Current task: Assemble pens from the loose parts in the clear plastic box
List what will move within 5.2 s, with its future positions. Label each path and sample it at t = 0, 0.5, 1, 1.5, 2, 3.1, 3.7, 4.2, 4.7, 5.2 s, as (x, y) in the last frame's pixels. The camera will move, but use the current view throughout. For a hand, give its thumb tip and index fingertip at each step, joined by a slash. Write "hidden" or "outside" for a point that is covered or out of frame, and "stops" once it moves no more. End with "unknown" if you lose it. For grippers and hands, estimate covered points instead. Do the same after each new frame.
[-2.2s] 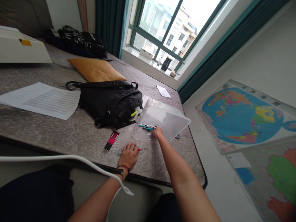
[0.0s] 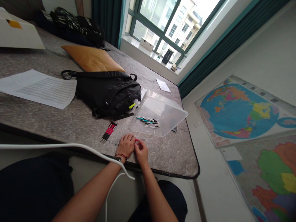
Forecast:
thin white ink refill: (150, 127) (150, 127) (153, 128) (153, 129) (155, 149) (152, 143) (147, 144) stops
right hand: (135, 144)/(136, 140) (156, 132)/(154, 130) (151, 131)/(150, 131) (150, 133)/(149, 133) (151, 146)/(151, 147) (150, 143)/(148, 143) (144, 143)/(142, 142) (145, 142)/(142, 141) (144, 143)/(140, 142) (140, 145)/(141, 138)

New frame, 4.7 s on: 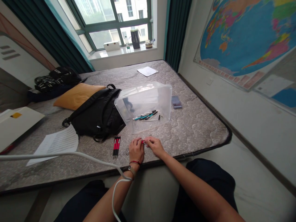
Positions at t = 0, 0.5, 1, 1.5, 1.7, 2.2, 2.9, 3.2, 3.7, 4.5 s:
black pen grip section: (159, 117) (159, 117) (159, 117) (157, 114) (158, 113) (153, 139) hidden hidden hidden (150, 137)
right hand: (146, 140)/(143, 142) (144, 144)/(144, 137) (157, 136)/(156, 135) (157, 118)/(157, 116) (156, 117)/(157, 114) (155, 139)/(157, 137) (156, 117)/(155, 117) (155, 113)/(156, 113) (150, 117)/(152, 119) (150, 135)/(153, 136)

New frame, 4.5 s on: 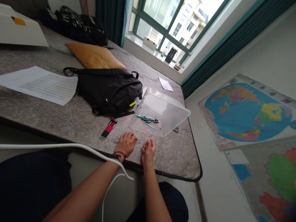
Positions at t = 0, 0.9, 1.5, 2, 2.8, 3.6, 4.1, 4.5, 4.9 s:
right hand: (149, 139)/(149, 141) (147, 140)/(147, 141) (144, 140)/(144, 141) (143, 140)/(143, 141) (153, 142)/(152, 139) stops

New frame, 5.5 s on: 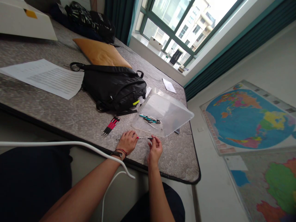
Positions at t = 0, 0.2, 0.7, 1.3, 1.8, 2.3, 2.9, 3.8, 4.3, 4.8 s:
black pen grip section: (150, 139) (149, 139) (149, 138) (140, 137) stops
right hand: (155, 140)/(155, 137) (153, 139)/(154, 137) (153, 139)/(154, 137) (145, 138)/(145, 135) (143, 136)/(144, 138) (142, 137)/(141, 136) (143, 139)/(142, 135) (141, 135)/(140, 137) (143, 137)/(141, 136) (141, 136)/(141, 138)

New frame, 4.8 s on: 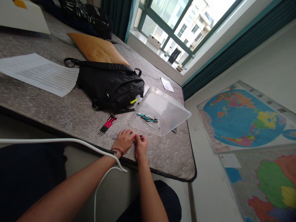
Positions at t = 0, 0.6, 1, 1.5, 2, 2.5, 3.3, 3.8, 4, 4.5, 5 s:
right hand: (138, 135)/(138, 137) (139, 136)/(140, 131) (140, 137)/(140, 134) (138, 134)/(140, 135) (142, 136)/(142, 131) (139, 138)/(141, 134) (141, 138)/(142, 135) (140, 137)/(140, 137) (141, 138)/(140, 134) (139, 137)/(138, 136) (138, 136)/(137, 138)

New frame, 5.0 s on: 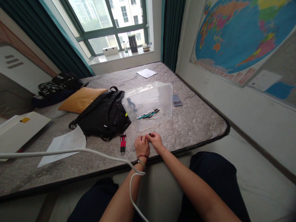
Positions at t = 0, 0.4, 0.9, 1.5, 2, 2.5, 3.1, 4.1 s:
small silver pen tip: hidden hidden hidden (161, 124) (156, 129) (156, 132) (155, 134) (155, 136)
right hand: (146, 135)/(148, 137) (147, 139)/(148, 136) (163, 112)/(162, 113) (161, 123)/(162, 123) (158, 130)/(157, 129) (158, 133)/(156, 132) (156, 134)/(155, 134) (156, 135)/(153, 134)

